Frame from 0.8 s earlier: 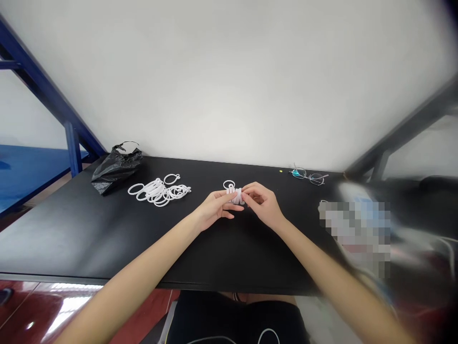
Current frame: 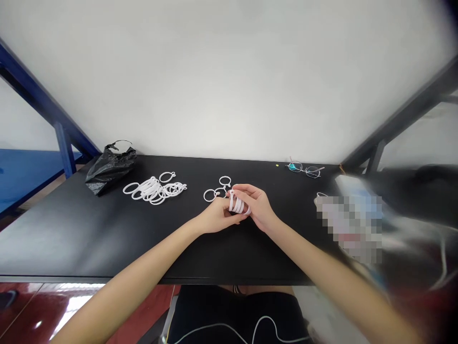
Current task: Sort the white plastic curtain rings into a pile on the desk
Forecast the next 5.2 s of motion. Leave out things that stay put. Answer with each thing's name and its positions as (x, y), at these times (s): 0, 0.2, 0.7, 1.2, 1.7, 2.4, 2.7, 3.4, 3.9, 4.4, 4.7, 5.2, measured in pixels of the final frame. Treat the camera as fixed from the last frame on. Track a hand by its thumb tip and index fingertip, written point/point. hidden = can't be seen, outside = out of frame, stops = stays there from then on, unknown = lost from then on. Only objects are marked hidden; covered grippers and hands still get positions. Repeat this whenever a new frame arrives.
bunch of white curtain rings: (238, 203) (236, 203) (227, 197) (225, 223) (227, 200) (234, 208) (227, 206) (228, 208) (225, 207) (226, 208) (229, 202) (228, 204)
left hand: (246, 217)/(247, 216) (248, 218)/(247, 220) (238, 204)/(240, 213) (229, 246)/(232, 257) (232, 210)/(227, 202) (227, 209)/(238, 201) (223, 203)/(234, 202) (229, 206)/(239, 197) (230, 208)/(227, 208) (235, 202)/(231, 213) (222, 203)/(227, 204) (223, 196)/(217, 209)
right hand: (235, 191)/(233, 189) (233, 193)/(233, 190) (238, 208)/(234, 204) (229, 232)/(224, 221) (227, 214)/(230, 204) (219, 224)/(225, 223) (218, 222)/(218, 218) (222, 219)/(223, 227) (223, 215)/(222, 226) (222, 217)/(221, 229) (226, 203)/(229, 217) (226, 212)/(225, 227)

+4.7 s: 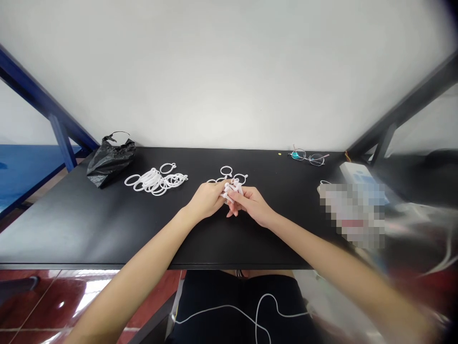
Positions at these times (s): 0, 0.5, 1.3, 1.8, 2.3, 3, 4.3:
bunch of white curtain rings: (231, 191) (229, 193) (204, 173) (166, 169) hidden hidden hidden
small bunch of white curtain rings: (230, 176) (230, 176) (230, 176) (230, 176) (230, 176) (234, 180) (236, 182)
left hand: (224, 192)/(229, 193) (225, 185)/(219, 198) (205, 174)/(206, 174) (166, 170)/(165, 167) (191, 177)/(190, 170) (219, 179)/(219, 180) (231, 178)/(228, 171)
right hand: (228, 192)/(231, 206) (228, 200)/(227, 216) (242, 175)/(241, 176) (250, 171)/(249, 172) (247, 175)/(247, 174) (250, 180)/(246, 178) (238, 183)/(233, 186)

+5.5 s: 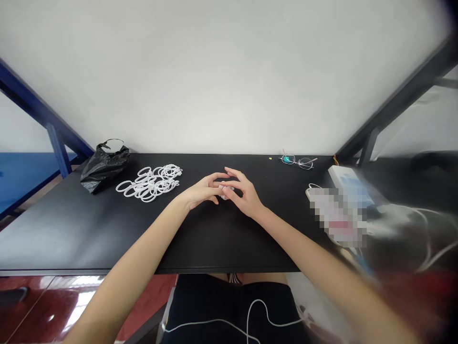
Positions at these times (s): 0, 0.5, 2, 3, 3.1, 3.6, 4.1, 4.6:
small bunch of white curtain rings: (223, 189) (221, 176) (226, 186) (218, 188) (218, 189) (221, 190) (215, 187) (222, 183)
left hand: (229, 191)/(230, 177) (224, 175)/(226, 169) (229, 184)/(226, 177) (229, 189)/(236, 184) (228, 188)/(236, 182) (222, 190)/(231, 182) (226, 182)/(226, 186) (216, 189)/(216, 184)
right hand: (225, 187)/(221, 184) (233, 171)/(227, 175) (222, 189)/(228, 188) (211, 200)/(213, 194) (212, 198)/(213, 194) (217, 190)/(216, 198) (211, 200)/(211, 201) (218, 191)/(221, 192)

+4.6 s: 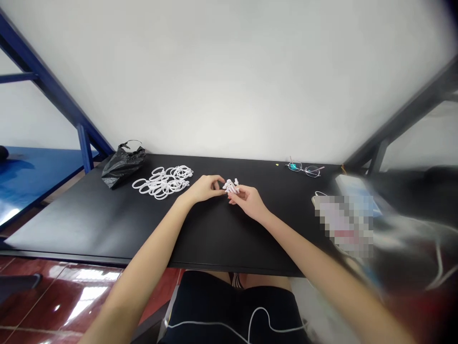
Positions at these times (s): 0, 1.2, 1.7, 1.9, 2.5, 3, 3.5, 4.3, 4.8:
pile of white curtain rings: (163, 182) (222, 193) stops
small bunch of white curtain rings: (230, 186) (237, 183) (243, 183) (250, 181) hidden hidden hidden hidden hidden
white curtain ring: hidden hidden hidden hidden hidden (214, 184) (211, 184) (220, 172) (220, 185)
left hand: (223, 192)/(223, 187) (219, 168)/(224, 167) (211, 166)/(215, 167) (208, 175)/(213, 168) (209, 182)/(214, 174) (212, 182)/(211, 182) (209, 180)/(208, 183) (220, 174)/(220, 179) (224, 182)/(219, 192)
right hand: (227, 194)/(228, 195) (234, 188)/(234, 188) (239, 186)/(234, 181) (251, 177)/(247, 175) (250, 178)/(247, 178) (250, 178)/(246, 179) (251, 178)/(246, 178) (239, 187)/(237, 185) (234, 191)/(233, 188)

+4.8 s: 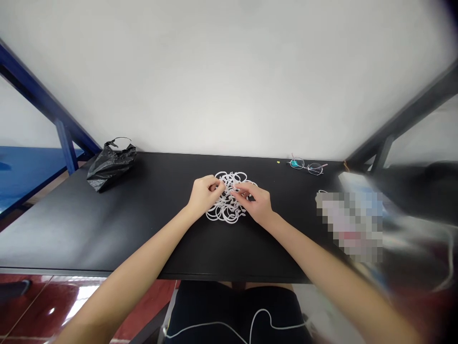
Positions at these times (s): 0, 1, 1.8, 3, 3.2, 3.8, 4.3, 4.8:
white curtain ring: (220, 186) (223, 192) (223, 193) (176, 175) stops
white curtain ring: hidden hidden hidden (204, 201) (204, 201) (204, 201) (204, 199) (206, 186)
left hand: (223, 182)/(217, 194) (225, 188)/(226, 188) (226, 188)/(225, 191) (187, 170)/(178, 171) (186, 173)/(177, 172) (206, 195)/(211, 190) (207, 196)/(211, 195) (213, 179)/(210, 175)
right hand: (235, 193)/(233, 189) (235, 199)/(228, 195) (235, 200)/(228, 197) (241, 192)/(233, 192) (240, 192)/(233, 193) stops

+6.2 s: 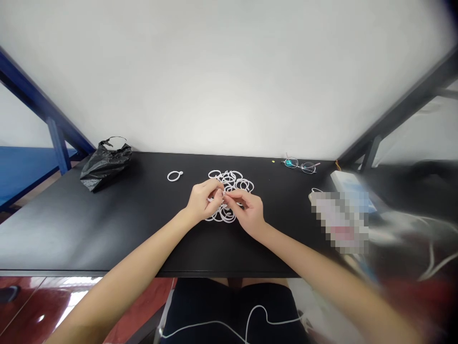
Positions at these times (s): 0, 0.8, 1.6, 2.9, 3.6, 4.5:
white curtain ring: (218, 196) (217, 196) (217, 195) (195, 175) (182, 180) (182, 183)
left hand: (221, 191)/(222, 195) (218, 191)/(221, 195) (217, 188)/(221, 195) (201, 175)/(203, 175) (192, 177)/(191, 178) (213, 183)/(213, 184)
right hand: (227, 198)/(224, 198) (225, 202)/(222, 197) (225, 198)/(222, 197) (238, 181)/(236, 180) stops

